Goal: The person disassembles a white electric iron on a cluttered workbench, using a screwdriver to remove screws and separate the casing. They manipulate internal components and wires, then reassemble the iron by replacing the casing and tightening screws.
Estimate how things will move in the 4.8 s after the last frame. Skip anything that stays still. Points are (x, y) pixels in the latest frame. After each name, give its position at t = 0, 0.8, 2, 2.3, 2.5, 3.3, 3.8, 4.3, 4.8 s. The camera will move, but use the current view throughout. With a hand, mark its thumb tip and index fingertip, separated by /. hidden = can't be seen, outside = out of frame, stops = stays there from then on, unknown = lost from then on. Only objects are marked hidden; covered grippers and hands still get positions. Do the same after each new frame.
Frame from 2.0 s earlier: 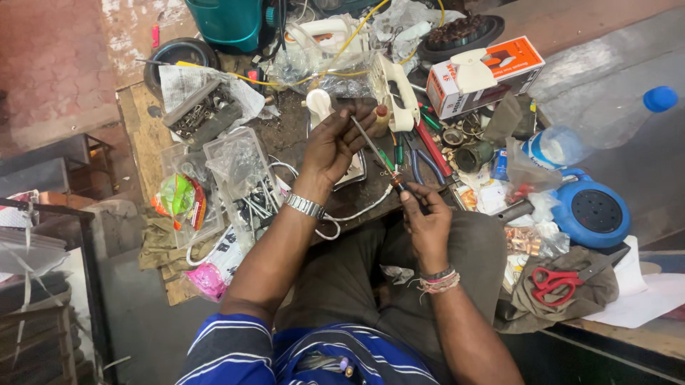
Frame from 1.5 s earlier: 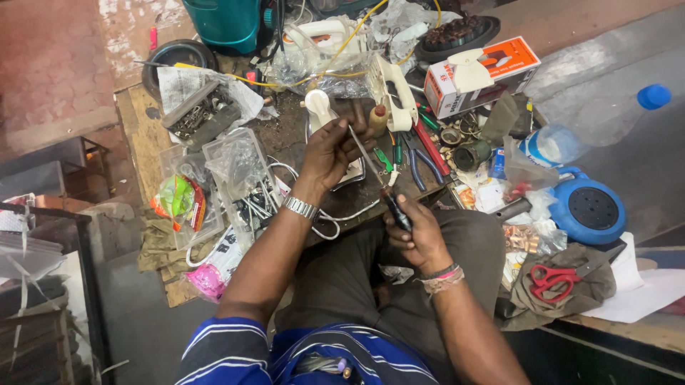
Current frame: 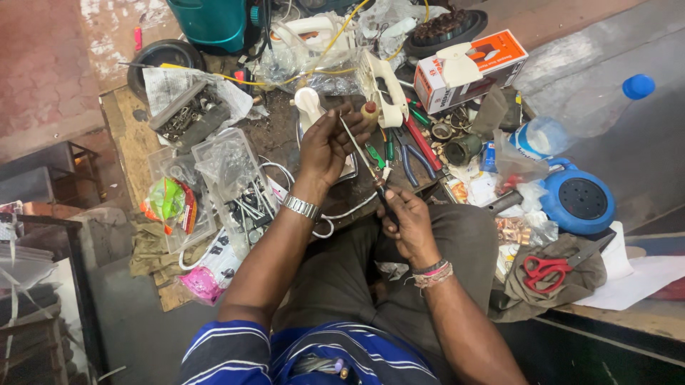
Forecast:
white electric iron: (324, 139) (324, 139) (325, 130) (330, 132) (340, 137) (332, 143) stops
black-handled screwdriver: (374, 178) (425, 128) stops
left hand: (329, 113)/(348, 109) (324, 159)/(328, 157) (336, 150)/(343, 138) (335, 140)/(339, 133) (324, 120)/(332, 106) (341, 112)/(356, 100) (341, 111)/(352, 102) (341, 114)/(351, 102) (342, 114)/(347, 105)
right hand: (390, 193)/(381, 190) (425, 150)/(433, 135) (388, 156)/(389, 148) (393, 158)/(395, 149) (395, 156)/(397, 149) (367, 142)/(362, 135) (357, 139)/(359, 132) (361, 140)/(357, 135) (359, 137)/(358, 130)

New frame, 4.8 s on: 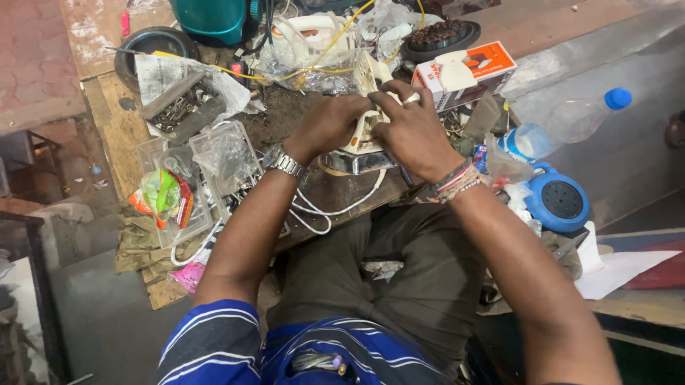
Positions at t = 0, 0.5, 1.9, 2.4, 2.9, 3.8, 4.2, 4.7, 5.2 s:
right hand: (380, 142)/(378, 135) (375, 141)/(375, 133) (391, 133)/(387, 122) (373, 143)/(376, 135) (368, 138)/(368, 131) (399, 175)/(402, 170) (404, 161)/(405, 158) (402, 133)/(406, 125) (375, 138)/(373, 131)

